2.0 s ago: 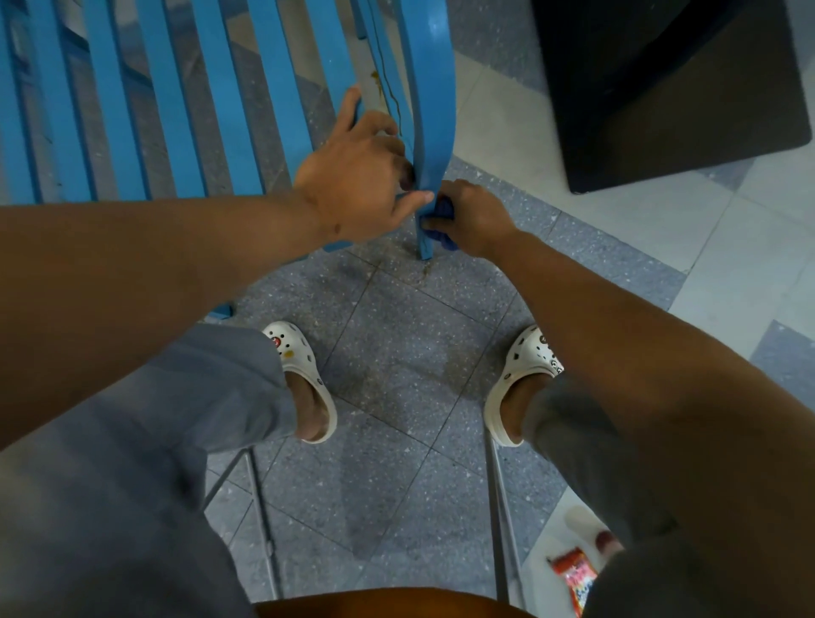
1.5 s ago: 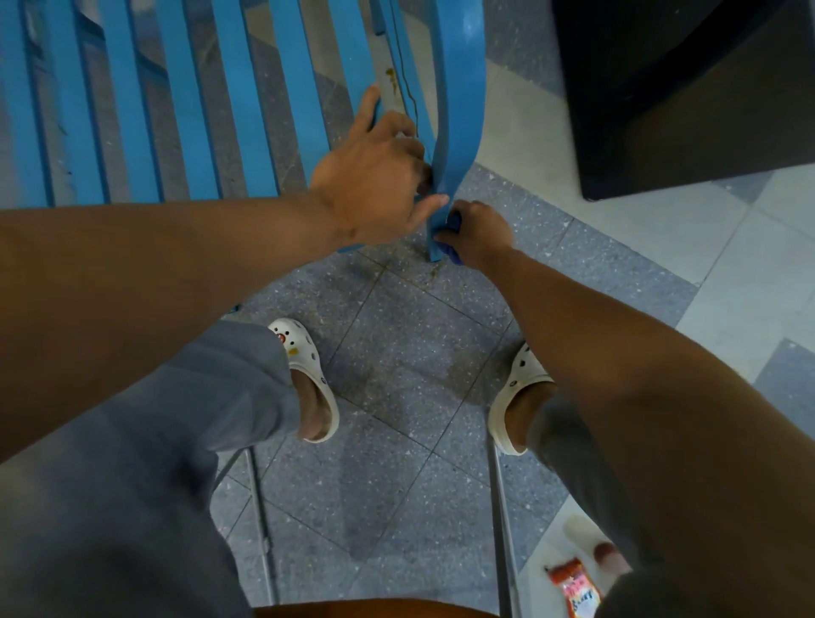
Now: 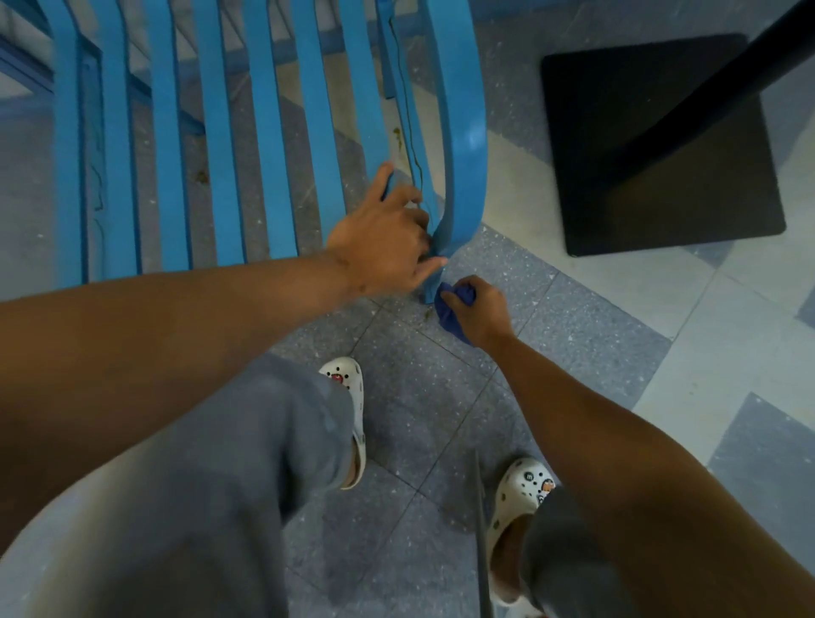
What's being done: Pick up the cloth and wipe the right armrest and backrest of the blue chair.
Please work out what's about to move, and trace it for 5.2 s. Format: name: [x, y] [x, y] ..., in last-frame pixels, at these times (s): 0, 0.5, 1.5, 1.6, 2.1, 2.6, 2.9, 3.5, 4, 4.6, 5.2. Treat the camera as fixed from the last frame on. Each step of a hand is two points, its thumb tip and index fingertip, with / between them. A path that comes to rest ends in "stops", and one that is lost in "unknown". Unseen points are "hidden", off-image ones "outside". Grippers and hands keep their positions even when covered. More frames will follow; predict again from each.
blue-purple cloth: [452, 310] [454, 315] [453, 297] [445, 292] [444, 288] [443, 296] [452, 290] [454, 279] [457, 307] [439, 304] [437, 308]
left hand: [443, 263]/[409, 258] [446, 266]/[426, 254] [425, 278]/[410, 271] [426, 276]/[408, 277] [428, 279]/[413, 262] [425, 278]/[417, 280] [420, 274]/[412, 280] [415, 271]/[409, 267] [423, 282]/[417, 279] stops
right hand: [450, 293]/[455, 295] [452, 295]/[456, 299] [442, 293]/[446, 292] [438, 292]/[441, 287] [436, 288]/[443, 280] [437, 291]/[442, 291] [443, 286]/[449, 282] [439, 275]/[450, 270] [452, 286]/[460, 289] [436, 297]/[443, 295] [433, 296]/[444, 291]

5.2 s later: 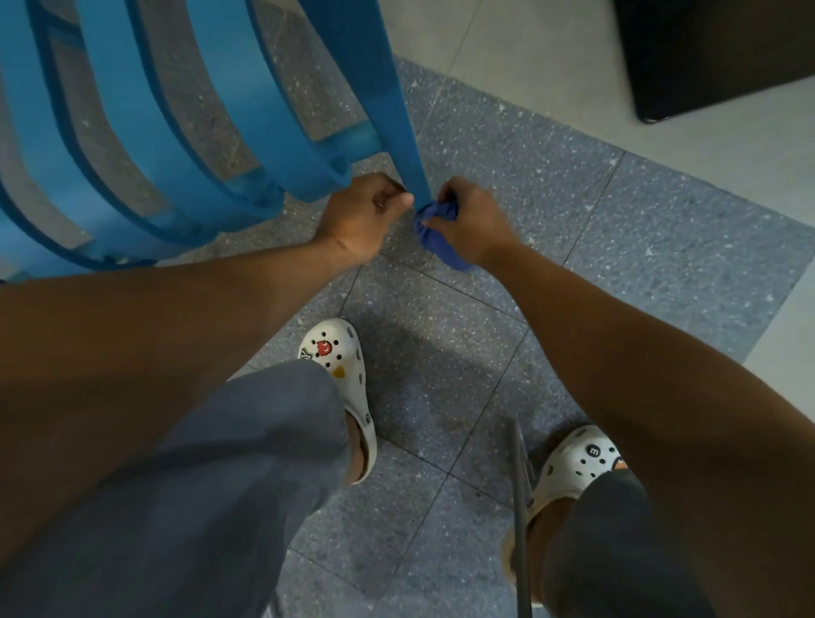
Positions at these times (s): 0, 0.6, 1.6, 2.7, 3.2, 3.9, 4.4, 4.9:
blue-purple cloth: [439, 236] [476, 222] [438, 235] [424, 127] hidden hidden hidden hidden
blue slatted armchair: [143, 83] [143, 83] [143, 83] [143, 83] [143, 83] outside outside hidden
left hand: [406, 192]/[399, 196] [409, 201]/[404, 207] [408, 196]/[403, 208] [249, 41]/[271, 70] unknown
right hand: [431, 217]/[446, 207] [469, 212]/[466, 200] [434, 229]/[439, 222] [366, 66]/[415, 44] unknown

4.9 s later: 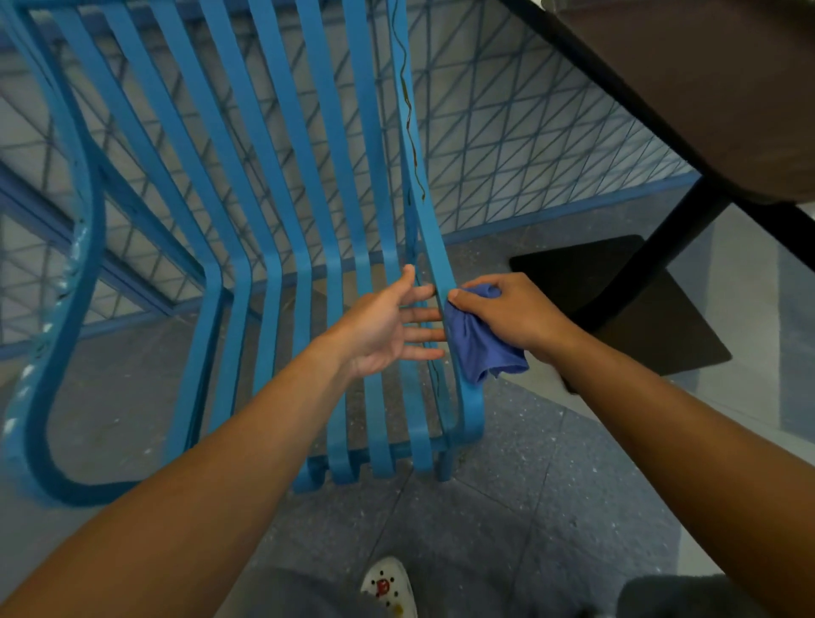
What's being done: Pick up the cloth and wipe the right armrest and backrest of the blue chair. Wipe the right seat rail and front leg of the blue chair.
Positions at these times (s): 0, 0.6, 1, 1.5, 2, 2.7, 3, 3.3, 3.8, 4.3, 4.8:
blue-purple cloth: [479, 339] [457, 276] [465, 326] [443, 359] [431, 370] [393, 386] [417, 314] [397, 378] [426, 320] [429, 297] [431, 290]
blue slatted armchair: [301, 265] [301, 265] [314, 275] [297, 296] [320, 294] [323, 292] [324, 290] [326, 291] [324, 283] stops
left hand: [415, 268]/[434, 292] [426, 284]/[440, 285] [438, 295]/[479, 307] [391, 373]/[410, 350] [362, 406]/[373, 367] [332, 377]/[383, 363] [339, 378]/[369, 359] [342, 374]/[385, 366] [375, 322]/[391, 341] [371, 290]/[402, 318] [352, 290]/[404, 325]
right hand: [450, 292]/[452, 301] [435, 239]/[447, 260] [442, 287]/[456, 273] [425, 309]/[448, 295] [417, 328]/[435, 312] [373, 373]/[379, 348] [405, 288]/[400, 283] [379, 346]/[375, 340] [408, 294]/[405, 289] [418, 272]/[412, 269] [421, 263]/[417, 257]

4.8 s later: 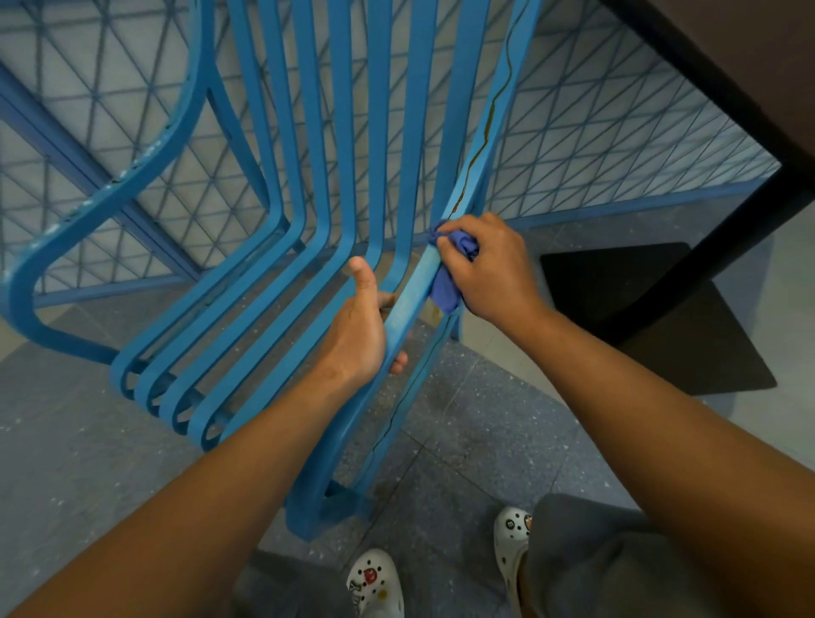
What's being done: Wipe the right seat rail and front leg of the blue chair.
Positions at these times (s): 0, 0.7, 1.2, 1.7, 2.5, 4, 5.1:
blue-purple cloth: [450, 269] [439, 299] [449, 278] [455, 257] [442, 295] [468, 211] [464, 252]
left hand: [362, 255]/[416, 302] [400, 294]/[407, 316] [403, 290]/[411, 309] [403, 288]/[411, 296] [383, 273]/[413, 302] [388, 284]/[405, 317] [393, 288]/[410, 308]
right hand: [442, 239]/[438, 233] [428, 270]/[424, 264] [439, 250]/[435, 246] [446, 228]/[442, 227] [428, 265]/[439, 276] [461, 182]/[473, 194] [448, 225]/[464, 233]

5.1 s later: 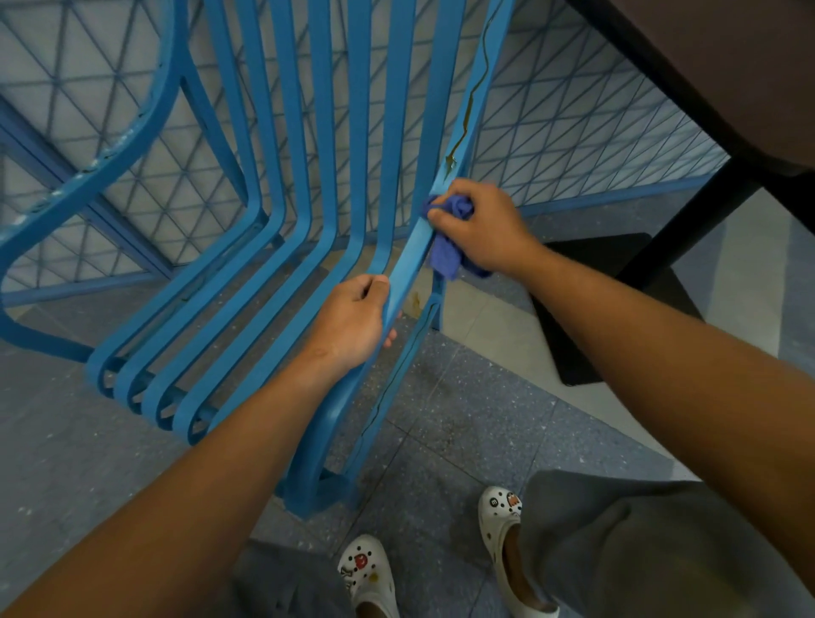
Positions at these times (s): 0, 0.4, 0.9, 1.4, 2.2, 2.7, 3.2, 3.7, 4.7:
blue-purple cloth: [447, 238] [435, 262] [450, 276] [443, 296] [420, 243] [411, 252] [412, 245] [407, 256] [421, 249]
blue slatted armchair: [323, 242] [323, 239] [324, 240] [299, 250] [286, 248] [294, 250] [296, 246] [297, 244] [303, 242]
left hand: [381, 273]/[397, 293] [400, 280]/[398, 275] [398, 316]/[406, 271] [302, 369]/[312, 312] [340, 286]/[356, 291] [343, 285]/[355, 275] [344, 284]/[354, 274] [343, 285]/[347, 268] [377, 240]/[365, 274]
right hand: [431, 212]/[447, 220] [425, 234]/[441, 243] [440, 245]/[444, 249] [429, 261]/[426, 240] [403, 207]/[404, 195] [392, 217]/[389, 209] [394, 209]/[393, 205] [389, 220]/[389, 214] [399, 216]/[398, 209]

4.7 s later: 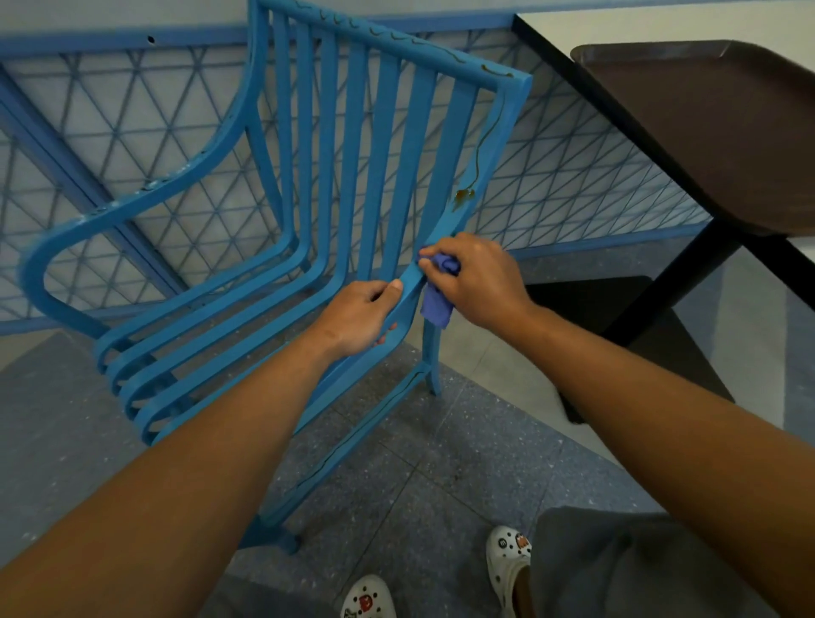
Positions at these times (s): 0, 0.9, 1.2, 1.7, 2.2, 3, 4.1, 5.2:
blue-purple cloth: [439, 289] [457, 259] [468, 252] [469, 254] [452, 278] [482, 223] [468, 243] [462, 243]
left hand: [400, 280]/[386, 309] [402, 284]/[378, 316] [404, 286]/[395, 318] [400, 285]/[402, 312] [400, 285]/[403, 309] [400, 284]/[388, 322] [407, 283]/[416, 281] [405, 280]/[416, 275]
right hand: [421, 260]/[419, 253] [445, 234]/[443, 222] [453, 223]/[451, 212] [451, 227]/[448, 213] [434, 252]/[430, 241] [469, 188]/[465, 179] [462, 213]/[465, 211] [453, 212]/[450, 200]

